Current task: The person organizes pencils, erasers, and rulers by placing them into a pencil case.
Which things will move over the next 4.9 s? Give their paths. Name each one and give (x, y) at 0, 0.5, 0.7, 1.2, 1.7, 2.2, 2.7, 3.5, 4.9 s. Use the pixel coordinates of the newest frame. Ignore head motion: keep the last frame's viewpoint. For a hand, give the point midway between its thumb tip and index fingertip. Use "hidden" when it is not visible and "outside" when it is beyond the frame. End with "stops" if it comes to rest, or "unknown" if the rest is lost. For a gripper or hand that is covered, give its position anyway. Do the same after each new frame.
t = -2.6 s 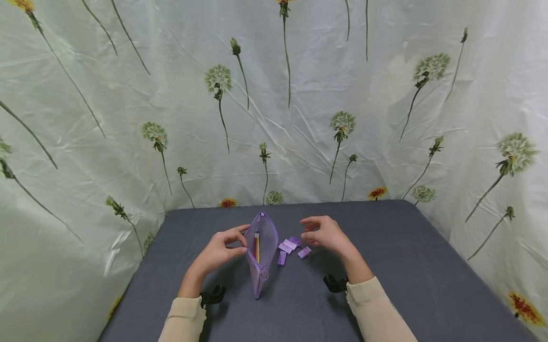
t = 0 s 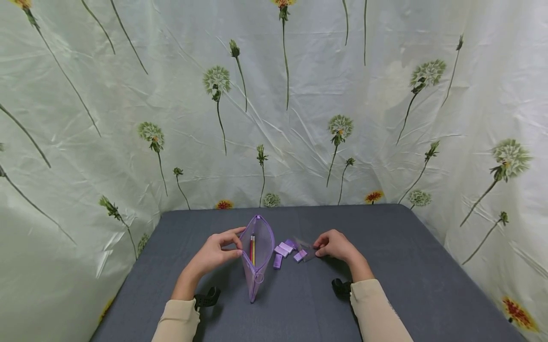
clear plastic triangle ruler: (305, 247) (306, 247) (308, 246) (309, 246) (303, 240) (295, 236) (287, 233) (267, 241) hidden
right hand: (314, 252) (316, 247) (315, 242) (316, 242) (310, 235) (301, 231) (291, 229) (272, 239) (284, 235)

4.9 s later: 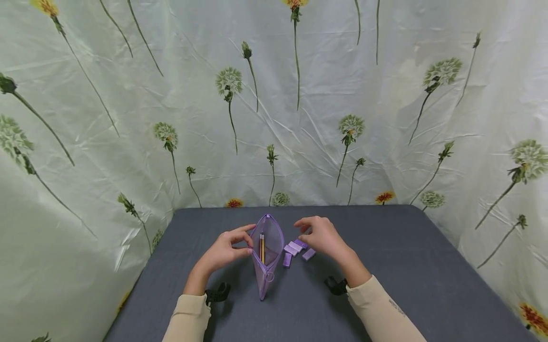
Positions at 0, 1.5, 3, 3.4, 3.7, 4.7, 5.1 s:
right hand: (294, 234) (305, 254) (306, 259) (305, 259) (306, 258) (302, 254) (300, 252)

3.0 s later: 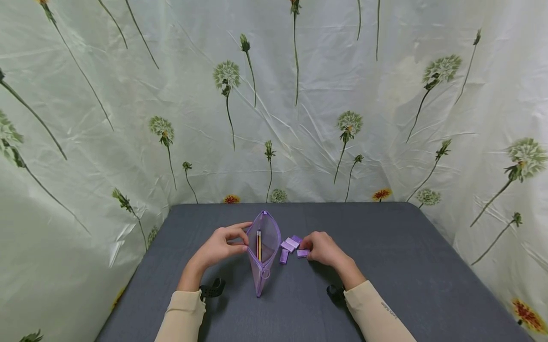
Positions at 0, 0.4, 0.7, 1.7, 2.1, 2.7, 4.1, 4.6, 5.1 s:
purple eraser: (303, 253) (303, 253) (304, 252) (301, 248) (299, 246) (297, 243) (270, 229) (267, 230) (262, 231)
right hand: (303, 256) (302, 256) (303, 255) (299, 251) (297, 249) (296, 246) (269, 234) (267, 235) (261, 236)

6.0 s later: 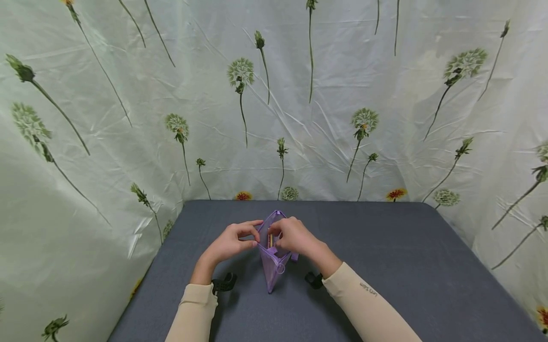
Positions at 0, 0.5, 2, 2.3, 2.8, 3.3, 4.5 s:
right hand: (269, 240) (277, 231) (308, 235) (309, 238) (309, 242) (310, 241) (317, 244)

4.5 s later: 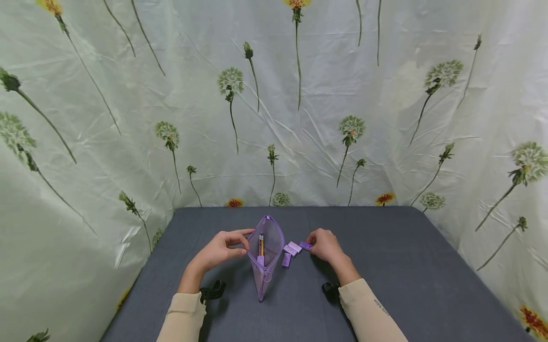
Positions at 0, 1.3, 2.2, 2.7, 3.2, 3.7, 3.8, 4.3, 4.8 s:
dark purple eraser: (306, 246) (292, 233) (280, 232) (274, 234) (270, 235) (268, 238) (267, 239) (262, 245) (262, 245)
right hand: (308, 249) (293, 237) (282, 235) (275, 236) (272, 235) (270, 237) (269, 237) (271, 230) (281, 225)

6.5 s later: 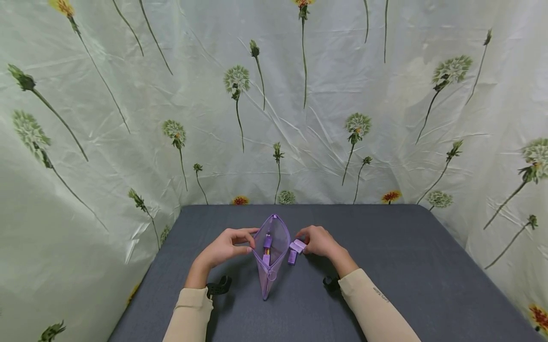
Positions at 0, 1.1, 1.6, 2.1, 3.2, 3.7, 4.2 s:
light purple eraser: (301, 244) (302, 243) (303, 244) (302, 242) (296, 223) (284, 230) (279, 233)
right hand: (298, 247) (304, 249) (306, 248) (305, 245) (298, 225) (285, 230) (277, 235)

